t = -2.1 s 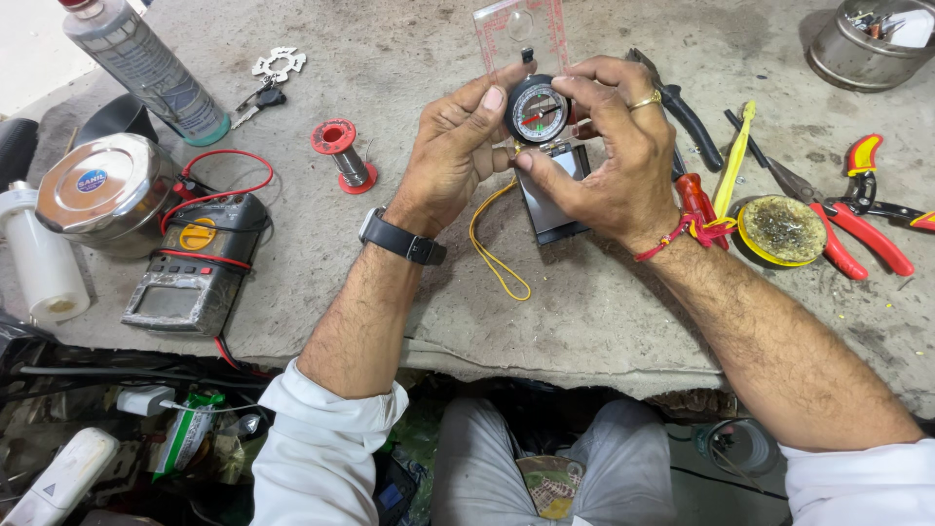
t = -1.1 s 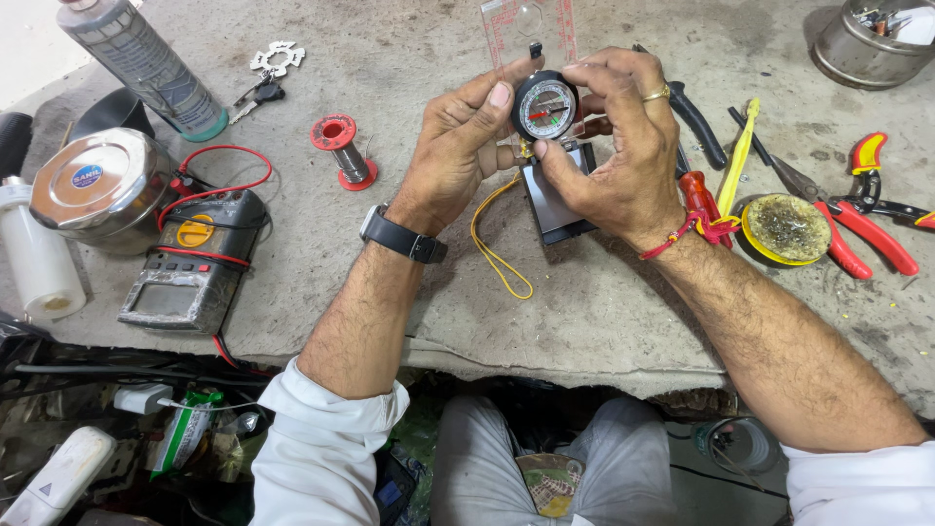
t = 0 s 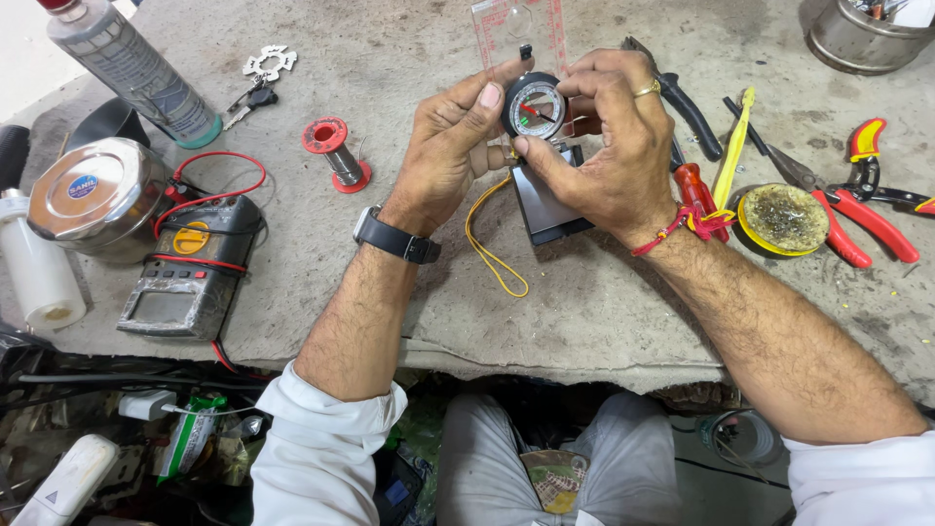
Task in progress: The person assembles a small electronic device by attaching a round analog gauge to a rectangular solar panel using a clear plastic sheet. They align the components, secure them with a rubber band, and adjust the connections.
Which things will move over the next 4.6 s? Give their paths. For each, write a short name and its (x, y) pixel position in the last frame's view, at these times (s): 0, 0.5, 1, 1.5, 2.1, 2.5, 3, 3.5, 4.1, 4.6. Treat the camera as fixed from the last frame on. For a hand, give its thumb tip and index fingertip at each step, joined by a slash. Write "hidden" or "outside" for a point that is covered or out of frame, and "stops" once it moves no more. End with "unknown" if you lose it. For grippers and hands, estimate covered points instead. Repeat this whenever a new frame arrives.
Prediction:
compass with clear baseplate, black hinged lid and yellow cord: (535, 108) (531, 109) (531, 111) (533, 111) (539, 115) (540, 123) (513, 103) (517, 132) (524, 138) (524, 139)
left hand: (493, 90)/(524, 63) (493, 88)/(523, 62) (490, 89)/(520, 63) (495, 90)/(524, 64) (501, 96)/(528, 69) (507, 103)/(531, 78) (481, 87)/(502, 63) (494, 119)/(514, 106) (500, 129)/(516, 121) (501, 131)/(517, 123)
right hand: (522, 137)/(562, 89) (523, 134)/(553, 84) (520, 139)/(549, 85) (518, 138)/(559, 89) (518, 138)/(561, 92) (528, 144)/(569, 116) (518, 156)/(585, 44) (523, 168)/(561, 97) (515, 170)/(552, 124) (523, 165)/(539, 122)

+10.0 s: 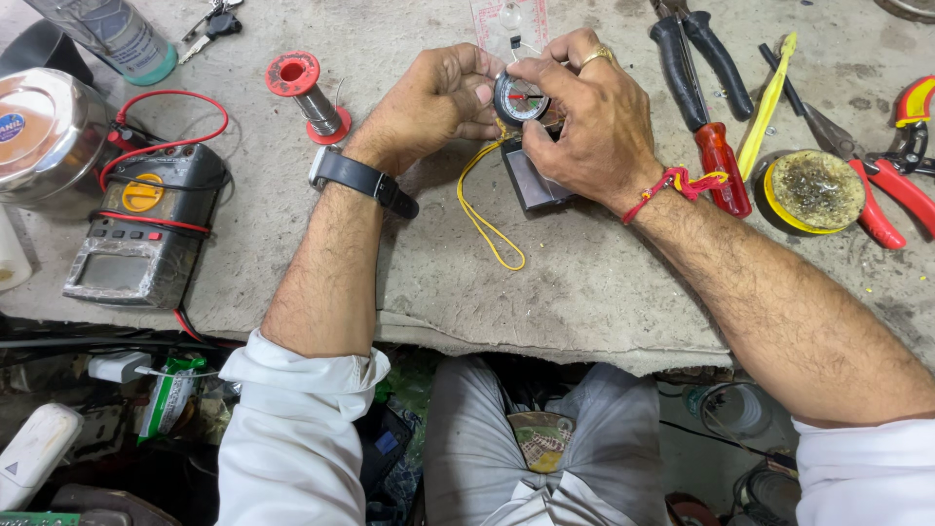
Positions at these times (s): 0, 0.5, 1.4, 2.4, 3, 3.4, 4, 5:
left hand: (490, 86)/(504, 77) (498, 86)/(516, 82) stops
right hand: (530, 123)/(522, 65) (519, 120)/(552, 70) (528, 121)/(546, 61) (522, 119)/(553, 72) (517, 120)/(553, 74) (518, 120)/(552, 71) (531, 118)/(541, 69) (533, 125)/(569, 71)

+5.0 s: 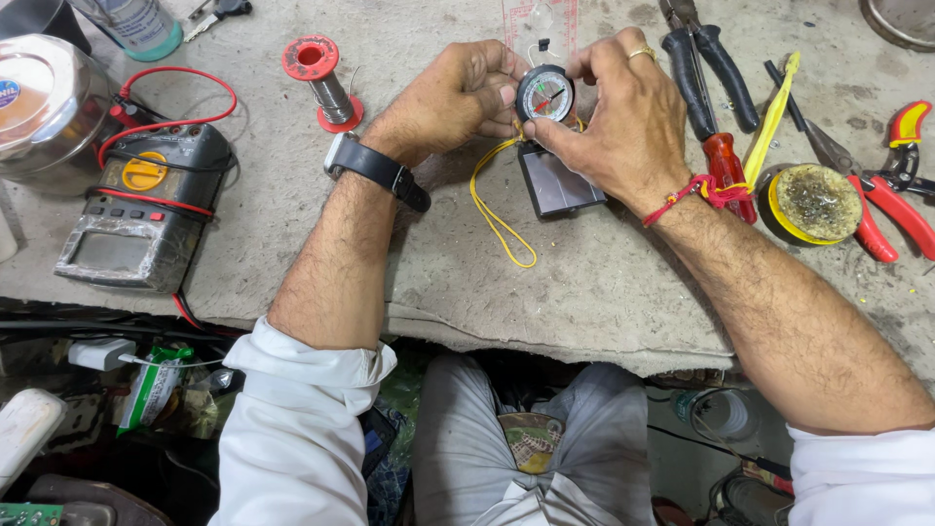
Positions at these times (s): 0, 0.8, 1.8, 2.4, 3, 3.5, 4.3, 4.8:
compass with clear baseplate, black hinged lid and yellow cord: (545, 95) (545, 96) (546, 93) (552, 80) (534, 31) (554, 84) (555, 76) (550, 75)
left hand: (514, 87)/(530, 88) (516, 87)/(532, 87) (515, 82)/(531, 77) (512, 74)/(526, 58) (489, 28)/(505, 14) (491, 72)/(489, 53) (510, 86)/(528, 36) (510, 88)/(527, 43)
right hand: (539, 127)/(578, 75) (546, 121)/(567, 79) (539, 123)/(579, 49) (582, 68)/(606, 22) (555, 124)/(558, 60) (607, 92)/(599, 38) (568, 111)/(594, 55) (568, 100)/(562, 66)

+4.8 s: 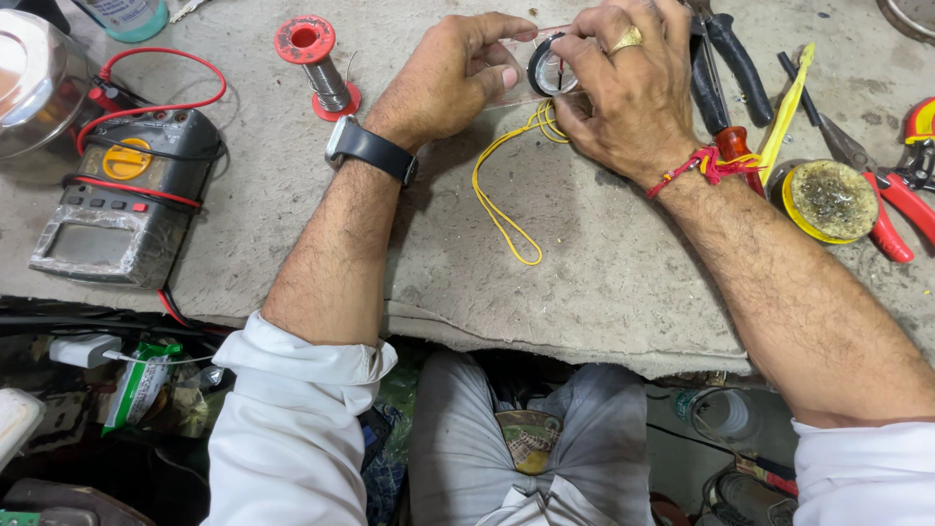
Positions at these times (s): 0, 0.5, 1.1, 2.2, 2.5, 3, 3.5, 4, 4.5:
left hand: (513, 78)/(531, 31) (510, 78)/(531, 31) (510, 79)/(528, 35) (512, 47)/outside (511, 53)/(511, 14) (513, 54)/(497, 42) (513, 54)/(491, 40) (512, 55)/(489, 43) (511, 55)/(489, 48)
right hand: (573, 92)/(568, 56) (571, 91)/(578, 56) (568, 93)/(579, 60) (562, 92)/(579, 44) (567, 91)/(577, 41) stops

